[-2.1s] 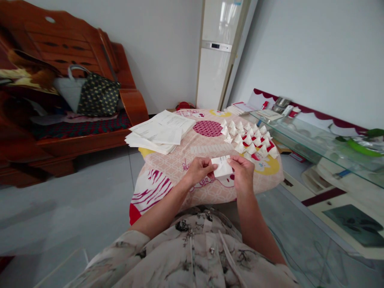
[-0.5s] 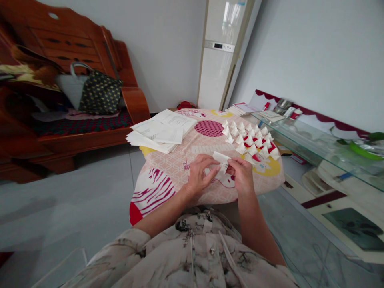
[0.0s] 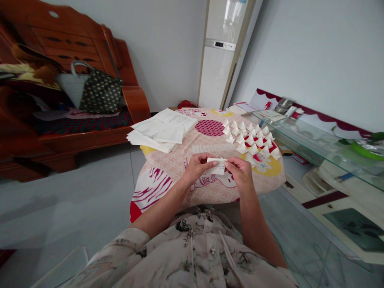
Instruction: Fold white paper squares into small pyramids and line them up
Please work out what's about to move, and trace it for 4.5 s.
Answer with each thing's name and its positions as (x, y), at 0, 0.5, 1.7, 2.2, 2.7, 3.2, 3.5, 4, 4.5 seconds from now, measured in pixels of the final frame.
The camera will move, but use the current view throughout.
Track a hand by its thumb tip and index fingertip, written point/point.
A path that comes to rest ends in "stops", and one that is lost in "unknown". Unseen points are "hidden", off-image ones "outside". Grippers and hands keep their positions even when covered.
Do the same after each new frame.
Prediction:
small folded white paper: (217, 165) (216, 166) (223, 165) (219, 166) (216, 160) (218, 154) (217, 156) (218, 158) (213, 157)
left hand: (219, 163)/(218, 162) (220, 163)/(216, 164) (221, 168)/(213, 173) (222, 166)/(219, 169) (212, 151)/(207, 158) (212, 152)/(216, 151) (214, 162)/(216, 162) (214, 164)/(214, 166) (215, 166)/(212, 167)
right hand: (224, 162)/(223, 164) (221, 164)/(219, 164) (228, 159)/(228, 160) (224, 161)/(224, 161) (223, 167)/(223, 170) (215, 160)/(218, 162) (213, 162)/(213, 162) (220, 153)/(218, 153) (222, 157)/(215, 157)

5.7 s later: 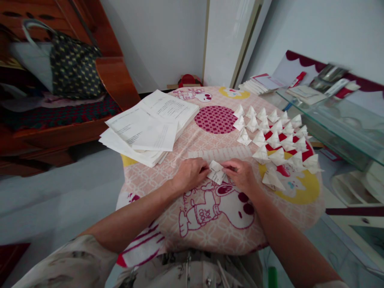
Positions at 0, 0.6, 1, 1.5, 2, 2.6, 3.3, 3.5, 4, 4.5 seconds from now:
left hand: (209, 170)/(207, 173) (206, 169)/(203, 173) (206, 170)/(202, 171) (212, 176)/(219, 176) (211, 175)/(218, 175) (213, 177)/(222, 173) (213, 177)/(222, 174) (207, 171)/(218, 171) (201, 168)/(213, 170) (201, 166)/(213, 169)
right hand: (223, 169)/(219, 167) (222, 166)/(219, 163) (221, 165)/(218, 163) (227, 160)/(224, 159) (225, 167)/(225, 170) (224, 166)/(226, 171) (227, 161)/(226, 161) (219, 166)/(218, 166) (212, 171)/(214, 170) (208, 171)/(212, 169)

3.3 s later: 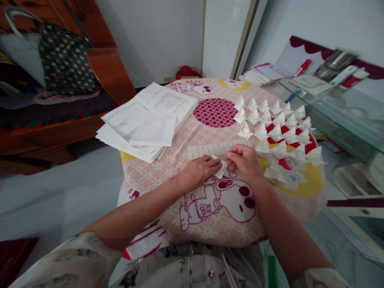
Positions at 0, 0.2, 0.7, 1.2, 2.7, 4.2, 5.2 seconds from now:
small folded white paper: (220, 167) (216, 168) (213, 167) (211, 163) (218, 166) (219, 163) (217, 161)
left hand: (213, 172)/(222, 168) (207, 165)/(218, 165) (201, 163)/(213, 165) (201, 161)/(213, 164) (216, 163)/(217, 156) (223, 157)/(218, 161) (225, 157)/(216, 161)
right hand: (227, 155)/(226, 155) (220, 160)/(218, 160) (212, 165)/(214, 165) (208, 165)/(212, 164) (225, 163)/(226, 162) (232, 156)/(229, 159) (229, 156)/(230, 158)

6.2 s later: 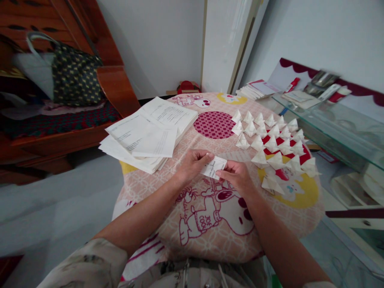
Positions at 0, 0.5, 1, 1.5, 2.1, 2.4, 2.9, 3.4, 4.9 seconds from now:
small folded white paper: (215, 166) (220, 162) (219, 161) (207, 175) (210, 173) (210, 174) (210, 172) (210, 173) (214, 173)
left hand: (217, 156)/(213, 166) (214, 161)/(211, 162) (210, 162)/(212, 163) (203, 171)/(208, 174) (204, 179)/(205, 182) (203, 175)/(202, 179) (204, 173)/(201, 178) (202, 172)/(200, 175) (206, 175)/(212, 178)
right hand: (217, 171)/(219, 172) (226, 162)/(226, 161) (227, 164)/(225, 163) (212, 184)/(214, 191) (215, 177)/(213, 181) (218, 176)/(217, 181) (218, 174)/(221, 180) stops

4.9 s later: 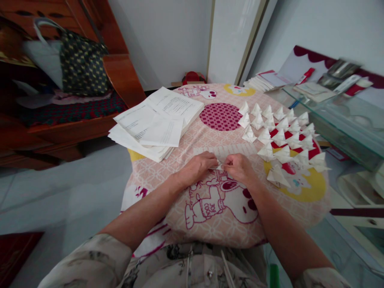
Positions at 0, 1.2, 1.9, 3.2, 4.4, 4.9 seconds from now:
small folded white paper: (219, 165) (221, 165) (211, 163) (215, 162) (234, 199) (231, 194)
left hand: (211, 165)/(216, 169) (209, 168)/(218, 170) (207, 163)/(216, 166) (212, 167)/(215, 159) (230, 212)/(220, 194) (227, 210)/(217, 192)
right hand: (224, 166)/(226, 169) (226, 162)/(224, 161) (213, 167)/(214, 165) (218, 165)/(218, 160) (239, 200)/(237, 197) (237, 192)/(233, 191)

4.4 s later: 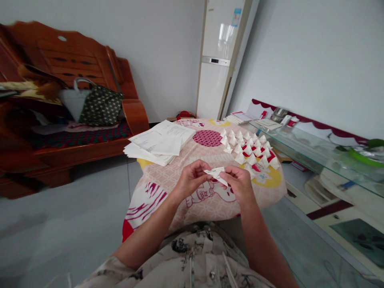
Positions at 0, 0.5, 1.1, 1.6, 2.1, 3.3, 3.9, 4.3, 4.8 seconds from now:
left hand: (214, 178)/(208, 172) (213, 182)/(207, 176) (213, 181)/(210, 176) (216, 180)/(211, 177) (215, 179)/(211, 177) (215, 180)/(209, 182) (216, 182)/(209, 184) (218, 181)/(213, 179) (219, 179)/(212, 182)

